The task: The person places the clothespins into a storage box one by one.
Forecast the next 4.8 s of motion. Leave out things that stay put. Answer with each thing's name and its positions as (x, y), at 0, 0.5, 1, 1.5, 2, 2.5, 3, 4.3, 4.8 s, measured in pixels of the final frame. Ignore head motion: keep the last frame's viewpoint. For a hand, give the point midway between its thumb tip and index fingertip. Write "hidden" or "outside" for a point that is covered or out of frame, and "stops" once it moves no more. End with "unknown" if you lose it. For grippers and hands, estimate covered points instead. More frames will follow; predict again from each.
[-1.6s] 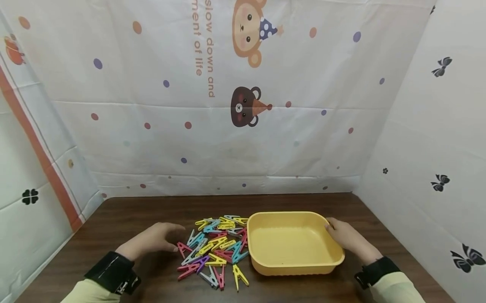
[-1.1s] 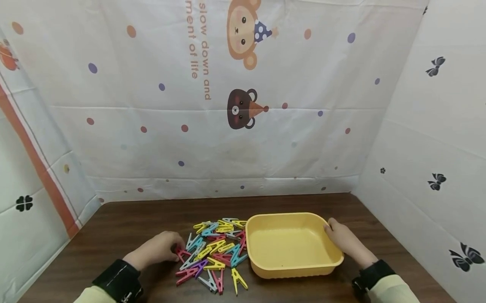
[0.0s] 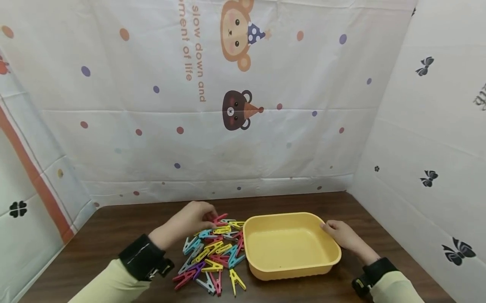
red clothespin: (220, 221) (261, 226) (273, 233) (272, 243) (269, 246) (266, 249) stops
yellow clothespin: (201, 255) (201, 255) (201, 255) (201, 255) (201, 255) (201, 255) (201, 255) (201, 255) (208, 236)
left hand: (217, 227) (260, 231) (271, 240) (268, 250) unknown

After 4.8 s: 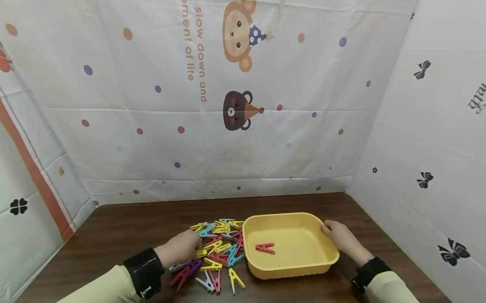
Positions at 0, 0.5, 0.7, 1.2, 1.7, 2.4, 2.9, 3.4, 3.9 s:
yellow clothespin: (208, 234) (214, 215) (229, 209) (267, 209) (299, 217) (309, 239) (306, 246) (301, 250) (300, 248)

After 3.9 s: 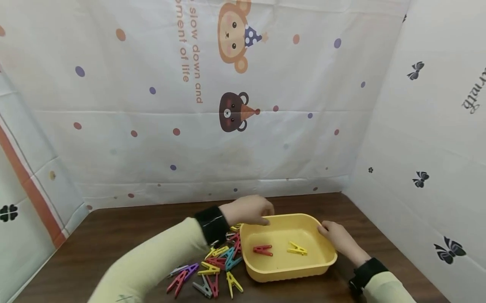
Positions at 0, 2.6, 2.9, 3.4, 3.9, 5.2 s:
light gray clothespin: (178, 270) (169, 256) (183, 230) (232, 197) (273, 202) hidden
left hand: (273, 224) (159, 263) (176, 239) (228, 205) (266, 206) unknown

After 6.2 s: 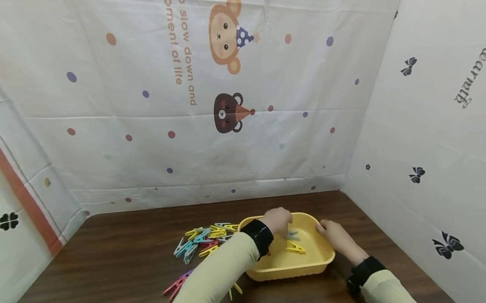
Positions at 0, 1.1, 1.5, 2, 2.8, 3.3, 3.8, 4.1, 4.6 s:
red clothespin: (175, 287) (175, 287) (175, 287) (176, 284) (221, 210) (268, 200) (297, 219) (303, 225) (299, 237)
left hand: (290, 230) (191, 263) (178, 287) (171, 297) (215, 219) (265, 207) (296, 224) (302, 231) (297, 245)

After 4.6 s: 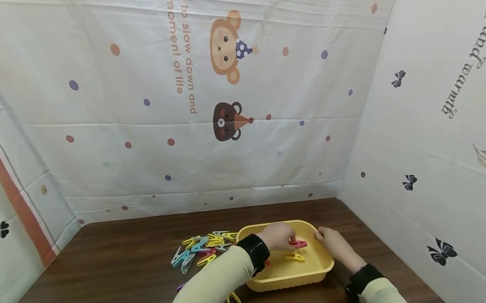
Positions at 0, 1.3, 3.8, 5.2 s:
light gray clothespin: (177, 255) hidden (179, 234) (299, 224)
left hand: (296, 252) (262, 223) (176, 239) (298, 230)

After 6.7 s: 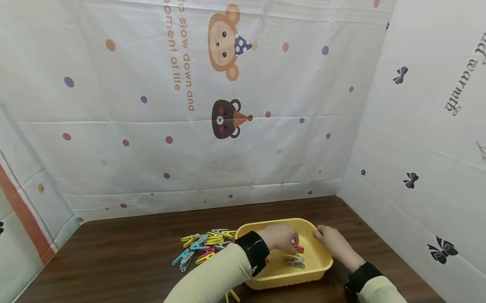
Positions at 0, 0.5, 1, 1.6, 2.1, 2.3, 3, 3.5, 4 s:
gray clothespin: (186, 261) (186, 261) (186, 261) (186, 261) (186, 261) (184, 261) (180, 247) (211, 190) (274, 187)
left hand: (298, 254) (289, 239) (249, 236) (195, 252) (188, 262) (188, 263) (179, 251) (212, 191) (277, 188)

